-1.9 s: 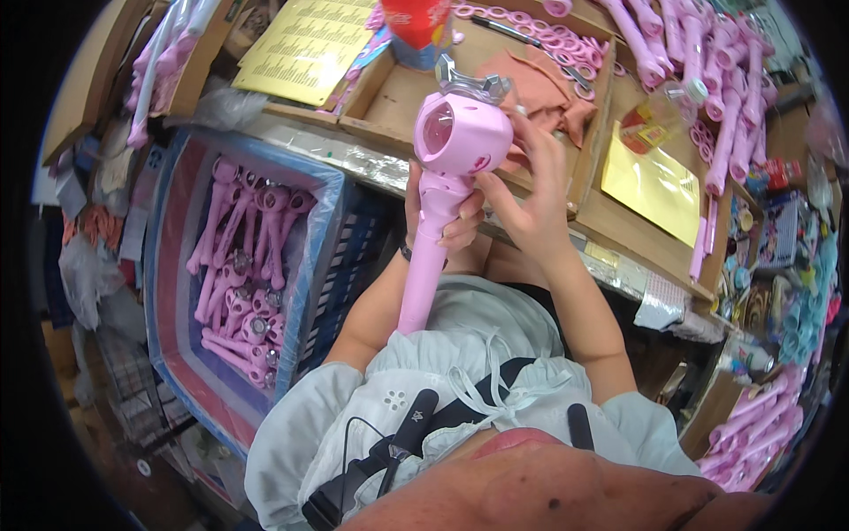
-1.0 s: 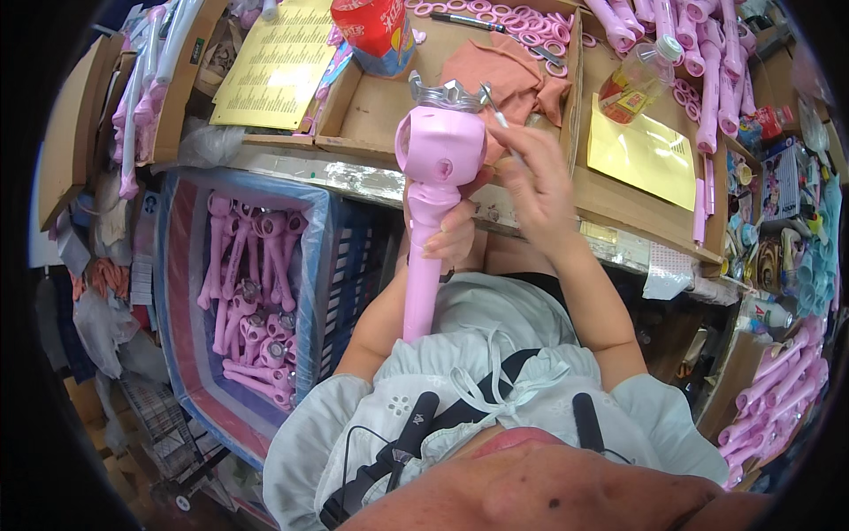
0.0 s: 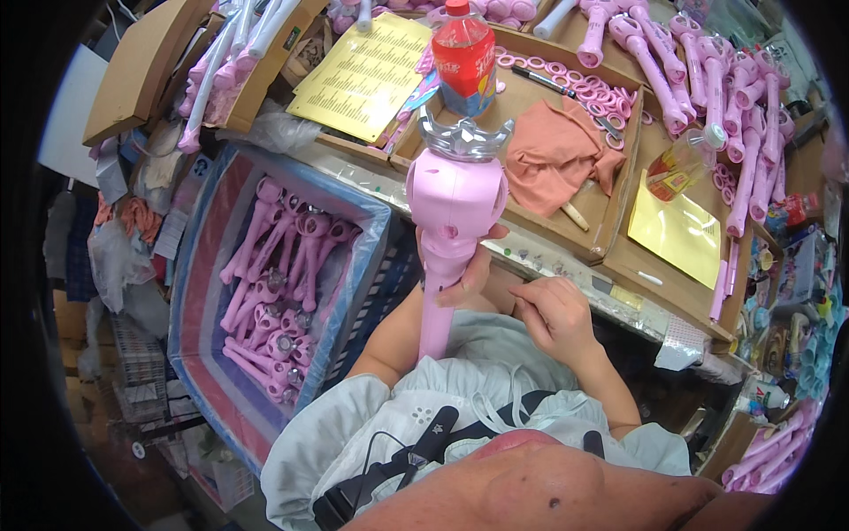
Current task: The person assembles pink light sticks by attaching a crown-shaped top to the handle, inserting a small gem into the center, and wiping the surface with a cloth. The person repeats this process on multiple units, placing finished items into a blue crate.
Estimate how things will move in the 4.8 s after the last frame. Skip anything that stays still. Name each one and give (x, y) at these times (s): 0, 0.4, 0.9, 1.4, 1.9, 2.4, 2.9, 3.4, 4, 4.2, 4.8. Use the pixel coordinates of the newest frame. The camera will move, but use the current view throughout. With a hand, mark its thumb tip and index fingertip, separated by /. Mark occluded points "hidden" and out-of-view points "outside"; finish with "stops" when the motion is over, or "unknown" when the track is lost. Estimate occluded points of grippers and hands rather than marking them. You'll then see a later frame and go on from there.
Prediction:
pink light stick with silver crown: (448, 239) (454, 250) (501, 248) (489, 258) (495, 264) stops
wooden-handled trimming knife: hidden hidden hidden (621, 305) (574, 245) (564, 243) (574, 235) (562, 238) (560, 242) (558, 244) (577, 251)
left hand: (419, 238)/(507, 230) (489, 232)/(487, 299) (453, 227)/(506, 218) (469, 249)/(505, 244) (496, 263)/(492, 221) (496, 266)/(493, 221) (495, 264)/(492, 222) (495, 269)/(491, 223) (497, 271)/(490, 225) (496, 273)/(488, 224) (492, 266)/(488, 224)
right hand: (523, 304)/(519, 293) (526, 306)/(522, 296) (527, 248)/(568, 182) (605, 323)/(618, 301) (575, 257)/(580, 249) (559, 246)/(569, 241) (565, 236)/(572, 234) (565, 237)/(570, 239) (560, 239)/(568, 240) (556, 246)/(564, 247) (571, 249)/(578, 252)

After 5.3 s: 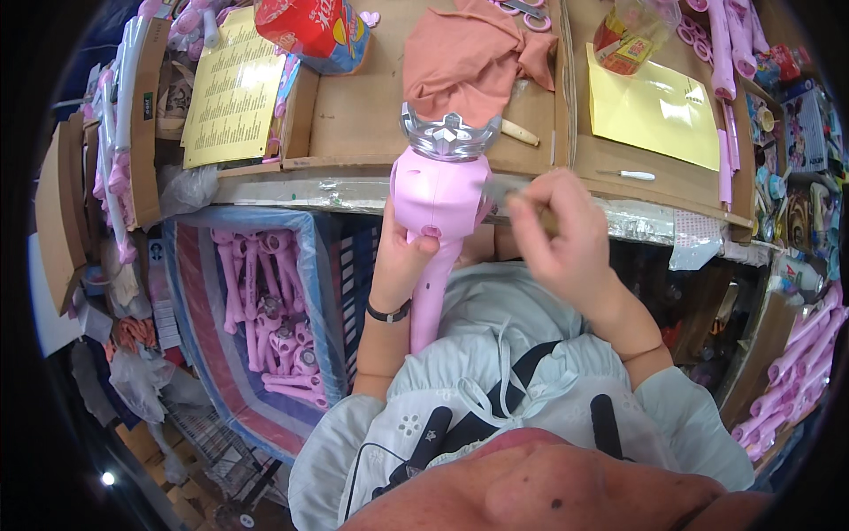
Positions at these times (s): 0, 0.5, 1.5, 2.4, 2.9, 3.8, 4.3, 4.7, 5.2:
pink light stick with silver crown: (436, 236) (441, 233) (435, 227) (456, 232) stops
wooden-handled trimming knife: (519, 200) (478, 192) (564, 181) (488, 186) (488, 190) (470, 205) (493, 184) (478, 205) (479, 209)
left hand: (430, 245)/(417, 180) (412, 230)/(412, 178) (378, 206)/(464, 197) (442, 224)/(455, 183) (443, 225)/(454, 182) (426, 220)/(454, 184) (421, 220)/(457, 184) (422, 219)/(453, 181) (423, 220)/(451, 180)
right hand: (524, 195)/(535, 196) (497, 199)/(485, 180) (570, 184)/(562, 174) (497, 209)/(492, 196) (497, 205)/(492, 194) (489, 214)/(483, 204) (512, 199)/(506, 184) (502, 214)/(491, 204) (501, 215)/(493, 205)

